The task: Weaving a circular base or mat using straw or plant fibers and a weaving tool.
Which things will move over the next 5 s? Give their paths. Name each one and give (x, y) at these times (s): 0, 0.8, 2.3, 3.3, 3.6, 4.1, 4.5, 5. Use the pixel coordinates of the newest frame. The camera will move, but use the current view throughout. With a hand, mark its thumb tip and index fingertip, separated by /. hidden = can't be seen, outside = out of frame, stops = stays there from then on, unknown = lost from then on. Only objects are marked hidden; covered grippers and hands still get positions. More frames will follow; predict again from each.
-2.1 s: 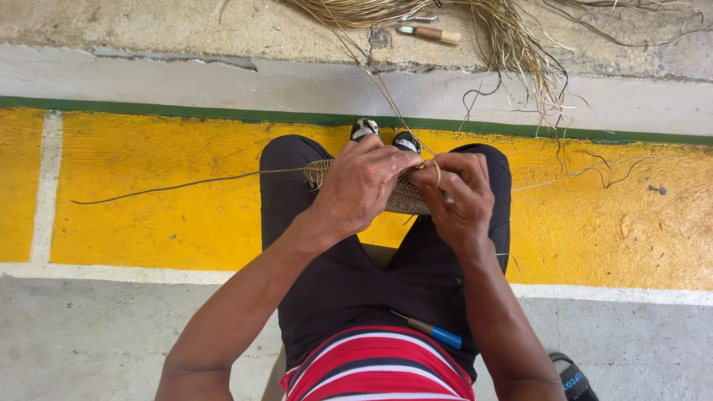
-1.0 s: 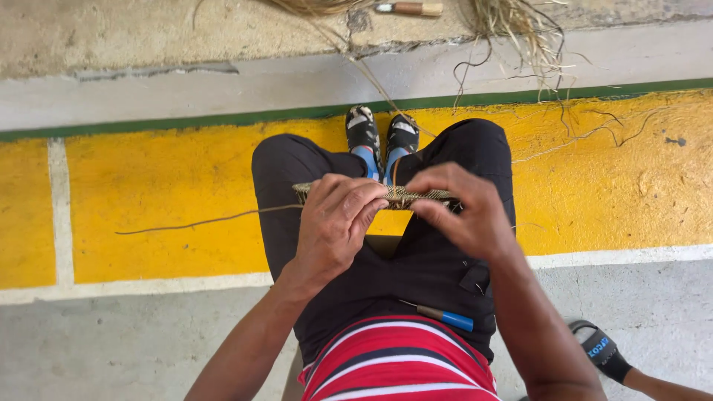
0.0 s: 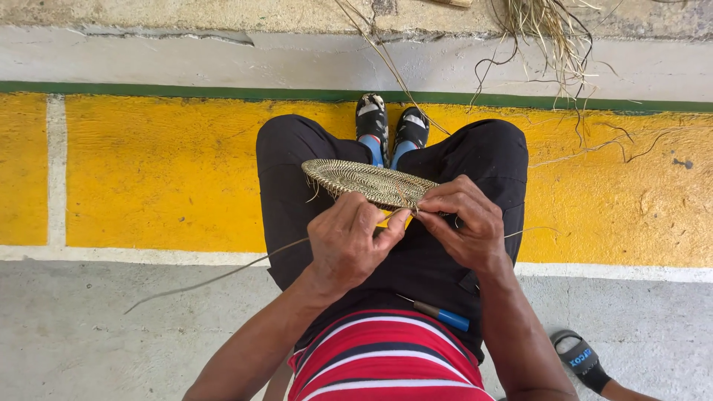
round woven fiber mat: (377, 184) (387, 174) (390, 171) (401, 170) (403, 170) (403, 170) stops
pale weaving fiber strand: (419, 205) (430, 153) (455, 141) (429, 164) (427, 127) (427, 131) (450, 159) (448, 147)
left hand: (407, 213)/(376, 219) (409, 170)/(421, 155) (404, 155)/(429, 138) (404, 156)/(436, 144) (407, 158)/(435, 146) (408, 154)/(418, 141) (393, 160)/(424, 141) (397, 153)/(426, 137)
right hand: (415, 215)/(426, 205) (442, 132)/(436, 132) (441, 161)/(454, 158) (442, 137)/(436, 127) (442, 107)/(438, 109) (440, 107)/(436, 109) (471, 163)/(458, 164) (432, 167)/(443, 156)

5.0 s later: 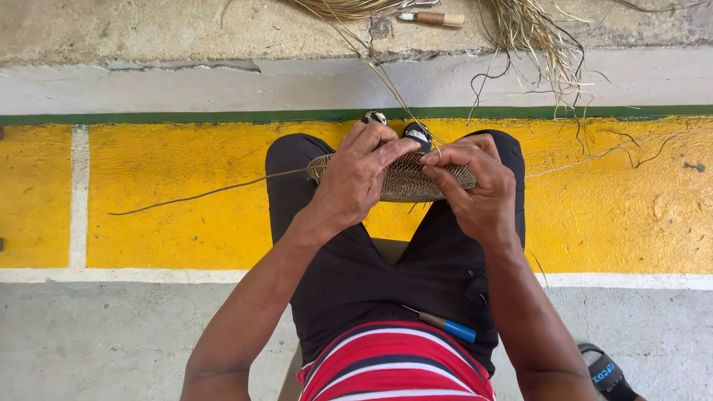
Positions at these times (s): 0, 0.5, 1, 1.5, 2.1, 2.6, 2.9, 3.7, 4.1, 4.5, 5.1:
blue-handled awl: (446, 325) (446, 325) (446, 325) (446, 325) (438, 325) (452, 237) (428, 214) (429, 218) (430, 220) (433, 223) (425, 216)
pale weaving fiber strand: (437, 151) (433, 148) (437, 151) (452, 171) (462, 147) (448, 162) (441, 164) (450, 178) (437, 149) (434, 164) (455, 149)
left hand: (391, 160)/(416, 143) (392, 162)/(417, 141) (393, 161)/(418, 140) (393, 162)/(419, 143) (412, 176)/(408, 156) (412, 183)/(406, 168) (410, 186)/(408, 174) (408, 194)/(410, 182) (410, 188)/(401, 175) (409, 198)/(403, 186) (404, 179)/(390, 164)
right hand: (424, 171)/(433, 160) (420, 166)/(428, 158) (415, 161)/(424, 156) (438, 187)/(449, 178) (439, 330)/(434, 313) (447, 252)/(442, 220) (426, 221)/(423, 192) (423, 224)/(424, 194) (431, 224)/(425, 191) (423, 225)/(420, 198) (429, 207)/(422, 184)

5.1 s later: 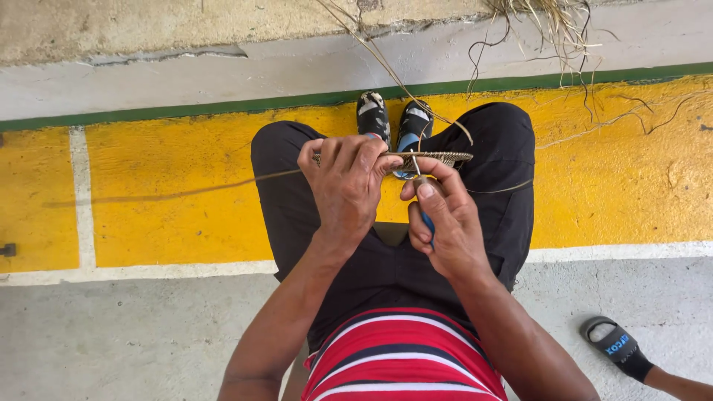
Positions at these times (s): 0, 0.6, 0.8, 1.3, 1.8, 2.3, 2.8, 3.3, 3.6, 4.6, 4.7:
round woven fiber mat: (391, 159) (385, 160) (386, 161) (383, 162) (380, 160) (380, 161) (382, 161) (379, 156) (378, 158) (375, 187) (377, 184)
blue-handled awl: (422, 195) (423, 190) (422, 190) (419, 190) (412, 191) (409, 189) (410, 190) (399, 179) (417, 226) (447, 308) (447, 308)
pale weaving fiber strand: (451, 123) (447, 125) (447, 126) (446, 126) (443, 124) (443, 123) (449, 118) (447, 111) (449, 106) (434, 180) (436, 186)
left hand: (399, 158)/(383, 143) (405, 166)/(388, 154) (404, 166)/(391, 155) (405, 166)/(388, 152) (398, 163)/(383, 150) (392, 161)/(379, 148) (388, 161)/(383, 146) (388, 157)/(379, 142) (391, 150)/(381, 137) (377, 209)/(370, 196) (378, 213)/(373, 201)
right hand: (426, 186)/(418, 161) (420, 194)/(417, 166) (426, 188)/(418, 169) (422, 197)/(417, 165) (417, 198)/(411, 166) (415, 193)/(408, 164) (417, 183)/(400, 164) (402, 182)/(401, 155) (413, 235)/(406, 206) (413, 204)/(409, 192) (411, 207)/(410, 196)

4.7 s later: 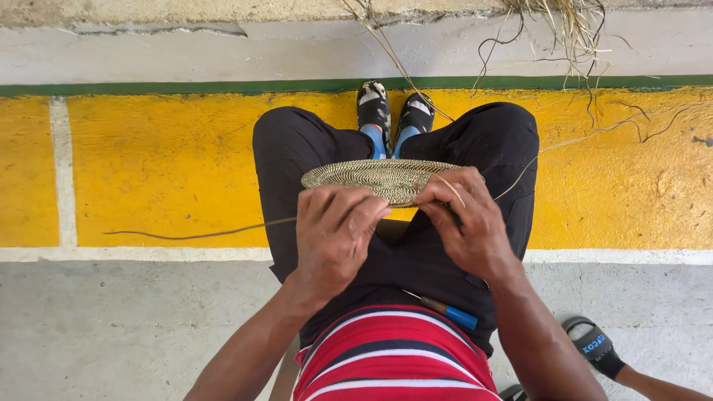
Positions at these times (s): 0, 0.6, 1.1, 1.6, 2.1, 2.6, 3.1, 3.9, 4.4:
round woven fiber mat: (389, 182) (396, 183) (394, 184) (396, 181) (396, 180) (384, 169) (398, 151) (387, 154) (390, 153)
pale weaving fiber strand: (450, 187) (437, 171) (435, 171) (438, 174) (439, 175) (476, 139) (472, 86) (454, 113) (461, 114)
left hand: (390, 213)/(386, 201) (393, 215)/(365, 213) (391, 216)/(367, 207) (406, 214)/(386, 207) (403, 215)/(380, 206) (403, 167)/(411, 156) (421, 125)/(425, 114) (411, 120)/(436, 106) (413, 121)/(441, 105)
right hand: (421, 207)/(422, 196) (420, 207)/(423, 199) (418, 209)/(421, 202) (416, 207)/(422, 202) (417, 206)/(421, 201) (432, 142)/(427, 133) (470, 66)/(475, 68) (439, 134)/(450, 126) (440, 126)/(455, 126)

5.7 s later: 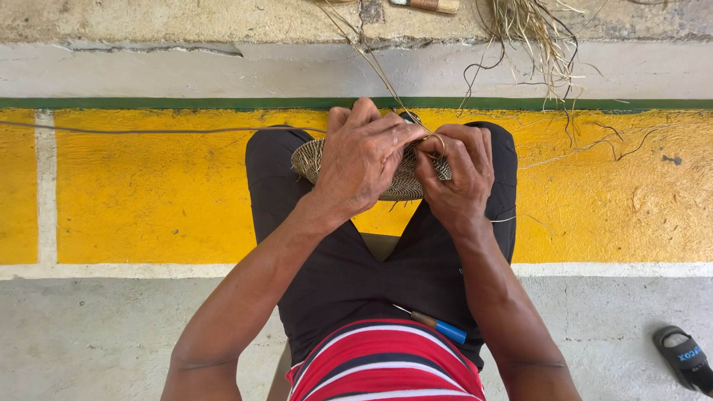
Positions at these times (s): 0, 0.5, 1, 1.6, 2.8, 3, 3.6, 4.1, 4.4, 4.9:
round woven fiber mat: (380, 169) (379, 167) (388, 171) (389, 171) (379, 167) (378, 167) (380, 167) (397, 168) (411, 172) (409, 171)
pale weaving fiber strand: (439, 139) (433, 143) (416, 174) (411, 157) (419, 151) (427, 136) (425, 135) (433, 158) (406, 154) (408, 133)
left hand: (406, 150)/(424, 128) (405, 153)/(421, 130) (388, 170)/(424, 151) (395, 160)/(421, 147) (391, 148)/(410, 132) (389, 147)/(415, 131) (388, 147)/(419, 130) (395, 148)/(418, 134) (404, 153)/(426, 141) (408, 143)/(407, 137)
right hand: (421, 149)/(428, 143) (419, 152)/(425, 146) (415, 149)/(403, 138) (416, 143)/(405, 146) (426, 168)/(415, 157) (425, 160)/(436, 146) (429, 158)/(436, 149) (436, 135)/(434, 106) (411, 143)/(397, 136) (407, 123)/(403, 130)

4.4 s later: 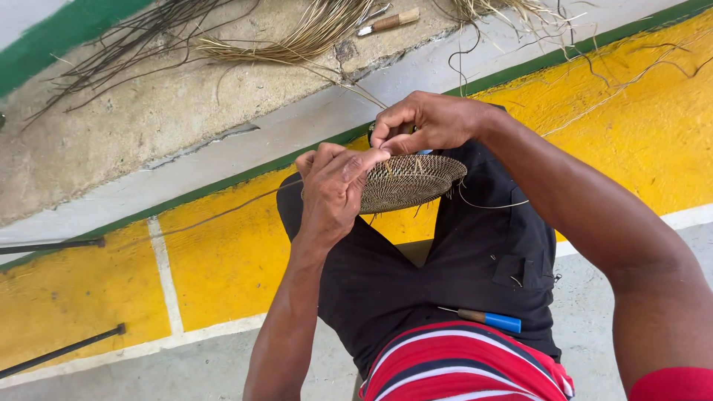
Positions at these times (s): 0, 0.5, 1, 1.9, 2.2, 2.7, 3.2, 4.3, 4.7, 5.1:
round woven fiber mat: (385, 184) (386, 182) (378, 181) (366, 188) (370, 187) (376, 183) (375, 185) (367, 188) (367, 188) (376, 188)
pale weaving fiber strand: (388, 165) (380, 146) (387, 176) (381, 142) (404, 162) (395, 121) (377, 141) (380, 147) (369, 141) (391, 154)
left hand: (374, 168)/(387, 152) (375, 159)/(374, 152) (369, 161)/(376, 147) (368, 162)/(378, 145) (373, 162)/(382, 149) (370, 161)/(379, 151) (372, 161)/(369, 146) (371, 163)/(382, 142) (372, 161)/(381, 145) (373, 167)/(383, 154)
right hand: (387, 154)/(374, 151) (374, 139)/(376, 145) (389, 160)/(376, 162) (387, 166)/(390, 155) (389, 166)/(390, 132) (383, 88)/(380, 95) (379, 131)/(370, 128) (393, 160)/(391, 151) (388, 162)/(381, 148) (384, 142)/(371, 136)

